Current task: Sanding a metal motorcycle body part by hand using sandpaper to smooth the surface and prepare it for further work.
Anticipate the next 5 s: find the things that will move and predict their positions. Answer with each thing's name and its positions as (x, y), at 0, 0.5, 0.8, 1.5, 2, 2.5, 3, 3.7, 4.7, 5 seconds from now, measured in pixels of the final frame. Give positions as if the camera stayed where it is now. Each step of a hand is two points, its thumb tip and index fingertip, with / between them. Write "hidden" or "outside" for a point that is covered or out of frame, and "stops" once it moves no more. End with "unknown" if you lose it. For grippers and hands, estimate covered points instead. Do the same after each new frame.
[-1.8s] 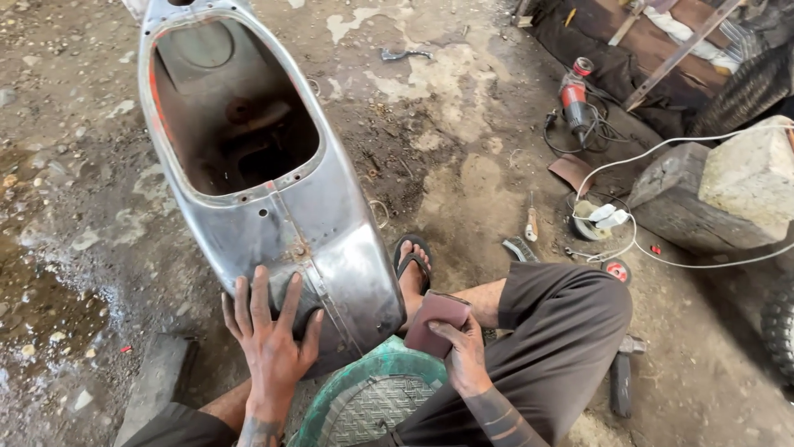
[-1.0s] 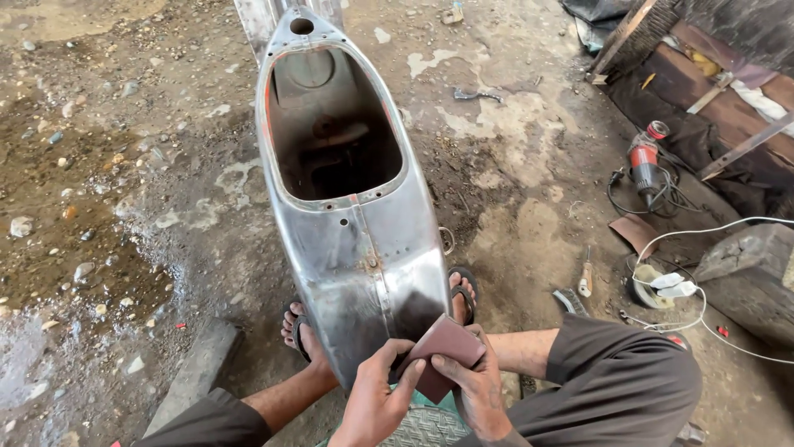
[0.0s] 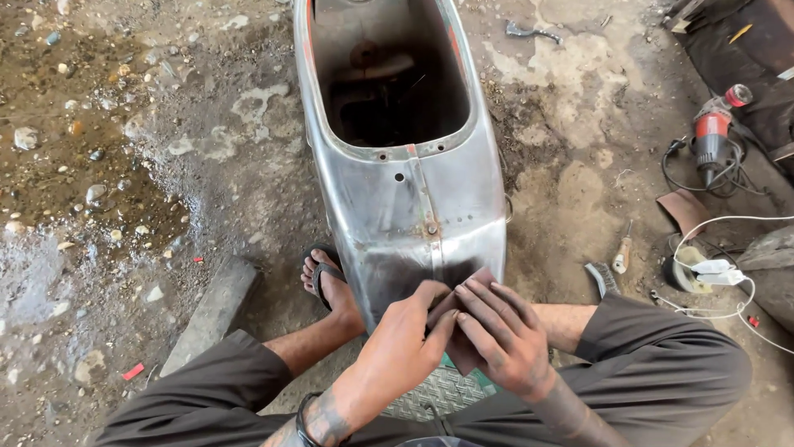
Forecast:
folded maroon sandpaper: (465, 325) (436, 317) (432, 328) (474, 286) (462, 292) (447, 283) (449, 286) (445, 277) (544, 301) (559, 302)
left hand: (452, 324)/(447, 296) (427, 298)/(414, 289) (421, 298)/(402, 290) (378, 250)/(374, 218) (384, 254)/(384, 218) (381, 255)/(385, 219) (383, 257)/(388, 224) (379, 256)/(385, 222) (432, 279)/(420, 228) (435, 286)/(418, 232)
right hand: (457, 326)/(460, 313) (441, 326)/(438, 301) (439, 358)/(432, 307) (461, 308)/(470, 255) (443, 320)/(450, 266) (438, 305)/(432, 253) (438, 313)/(435, 256) (432, 307)/(433, 243) (536, 324)/(536, 279) (553, 321)/(554, 279)

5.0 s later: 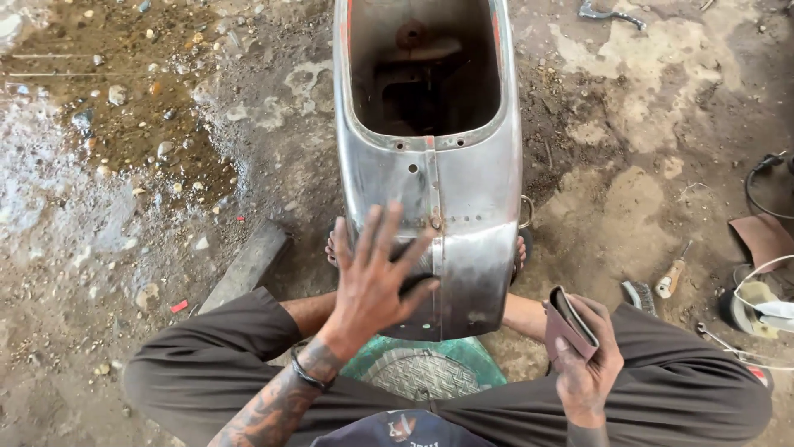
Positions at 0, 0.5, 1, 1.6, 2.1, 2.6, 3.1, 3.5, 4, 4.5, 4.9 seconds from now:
bare metal scooter body shell: (424, 144) (437, 130) (452, 134) (460, 157) (456, 166) (430, 162) (447, 147) (427, 130) (430, 131) (441, 137) (445, 139)
folded maroon sandpaper: (569, 325) (556, 331) (544, 349) (579, 336) (549, 361) (550, 339) (535, 305) (454, 275) (450, 268) (445, 252) (438, 253)
left hand: (439, 283)/(430, 228) (452, 263)/(438, 215) (454, 218)/(422, 188) (440, 235)/(406, 201) (421, 251)/(408, 206) (421, 271)/(406, 196) (438, 234)/(445, 174) (410, 213)/(434, 173) (421, 161)/(420, 114) (451, 160)/(430, 150) (452, 159)/(429, 154)
right hand: (558, 343)/(569, 300) (543, 349)/(554, 307) (538, 375)/(540, 327) (581, 350)/(573, 305) (554, 386)/(540, 335) (542, 366)/(549, 314) (524, 325)/(536, 283) (444, 283)/(455, 242) (447, 267)/(453, 235) (441, 259)/(446, 227) (442, 270)/(440, 227)

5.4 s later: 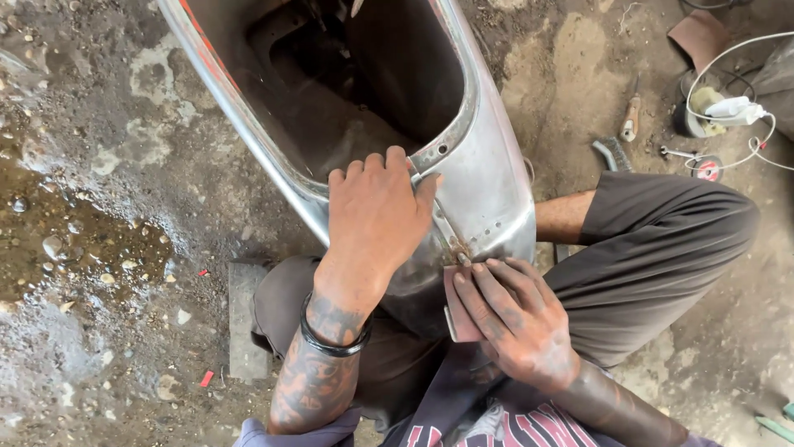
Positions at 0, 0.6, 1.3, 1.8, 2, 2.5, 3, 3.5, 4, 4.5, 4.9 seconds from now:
folded maroon sandpaper: (468, 305) (488, 309) (481, 317) (476, 318) (465, 309) (472, 317) (467, 314) (478, 320) (482, 317) (475, 310) (487, 315)
right hand: (470, 313)/(457, 276) (489, 315)/(474, 281) (489, 330)/(469, 290) (489, 332)/(471, 282) (466, 310)/(459, 274) (480, 329)/(467, 281) (479, 313)/(461, 279) (484, 323)/(467, 296) (486, 322)/(471, 293) (480, 310)/(465, 280) (495, 319)/(477, 288)

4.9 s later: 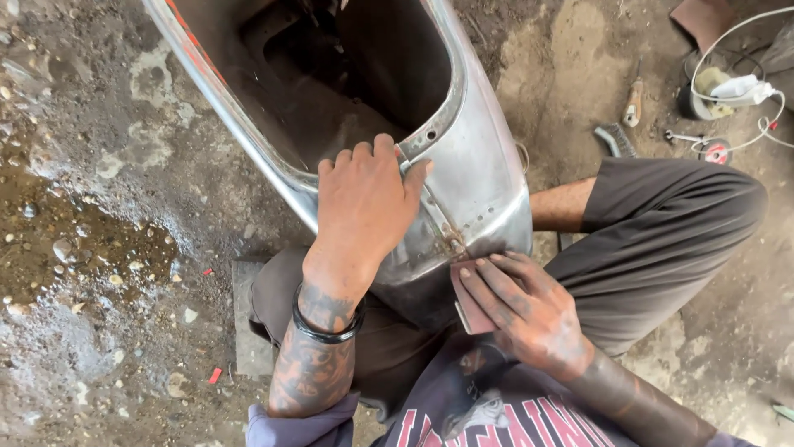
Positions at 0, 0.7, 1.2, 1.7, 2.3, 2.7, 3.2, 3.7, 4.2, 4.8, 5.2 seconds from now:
right hand: (483, 303)/(463, 271) (478, 294)/(458, 259) (472, 291)/(461, 261) (480, 287)/(465, 265) (473, 293)/(458, 266) (480, 296)/(459, 261) (469, 283)/(454, 255) (476, 279)/(462, 255) (479, 285)/(467, 264) (468, 282)/(456, 258) (469, 282)/(458, 260)

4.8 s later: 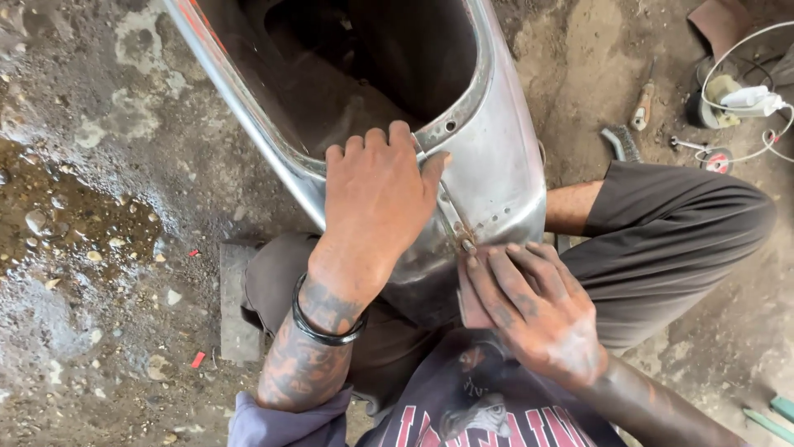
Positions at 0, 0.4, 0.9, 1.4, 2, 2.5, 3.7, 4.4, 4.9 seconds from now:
bare metal scooter body shell: (421, 129) (421, 129) (417, 129) (427, 136) (448, 231) (478, 234) (439, 186) (418, 185) (476, 295)
folded maroon sandpaper: (479, 292) (480, 294) (474, 285) (477, 286) (618, 313) (623, 306) (555, 324) (543, 307) (611, 267)
left hand: (441, 154)/(396, 156) (441, 153)/(398, 157) (435, 149)/(393, 156) (441, 148)/(397, 152) (455, 247)/(417, 199) (469, 257)/(444, 231) (452, 203)/(424, 180) (447, 202)/(408, 158) (575, 308)/(582, 266)
right hand: (479, 282)/(469, 257) (480, 282)/(472, 259) (485, 281)/(468, 250) (486, 285)/(473, 246) (609, 319)/(598, 303) (606, 314)/(606, 294) (540, 337)/(541, 333) (530, 316)/(550, 310) (633, 264)/(643, 262)

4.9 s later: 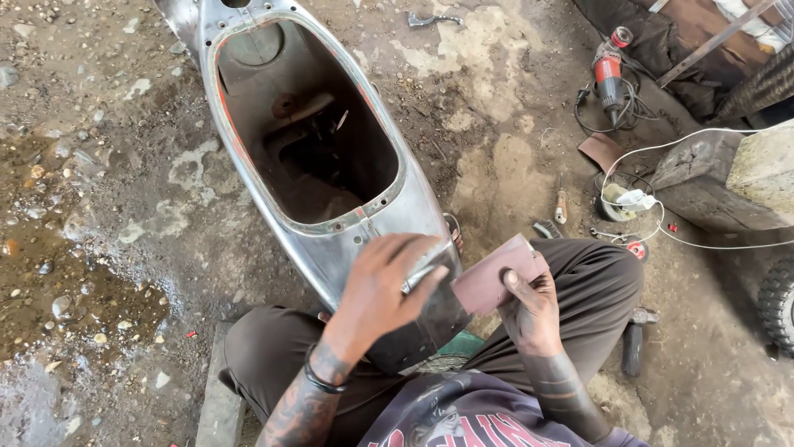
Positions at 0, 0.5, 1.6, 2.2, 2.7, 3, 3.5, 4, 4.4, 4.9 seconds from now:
folded maroon sandpaper: (496, 276) (504, 281) (502, 286) (494, 280) (508, 286) (526, 288) (493, 307) (471, 330) (440, 336) (417, 335)
left hand: (443, 272)/(441, 240) (481, 295)/(470, 272) (487, 306)/(467, 302) (479, 293)/(464, 287) (484, 299)/(464, 279) (462, 277)/(469, 275) (479, 300)/(464, 299) (462, 326)/(454, 327) (425, 331)/(417, 327) (407, 323)/(402, 316)
right hand: (509, 270)/(518, 270) (509, 283)/(525, 249) (510, 306)/(527, 246) (507, 296)/(507, 286) (502, 306)/(502, 294) (522, 323)/(533, 298) (533, 306)/(533, 310) (466, 314)/(466, 304) (443, 311)/(443, 304) (420, 305)/(422, 287)

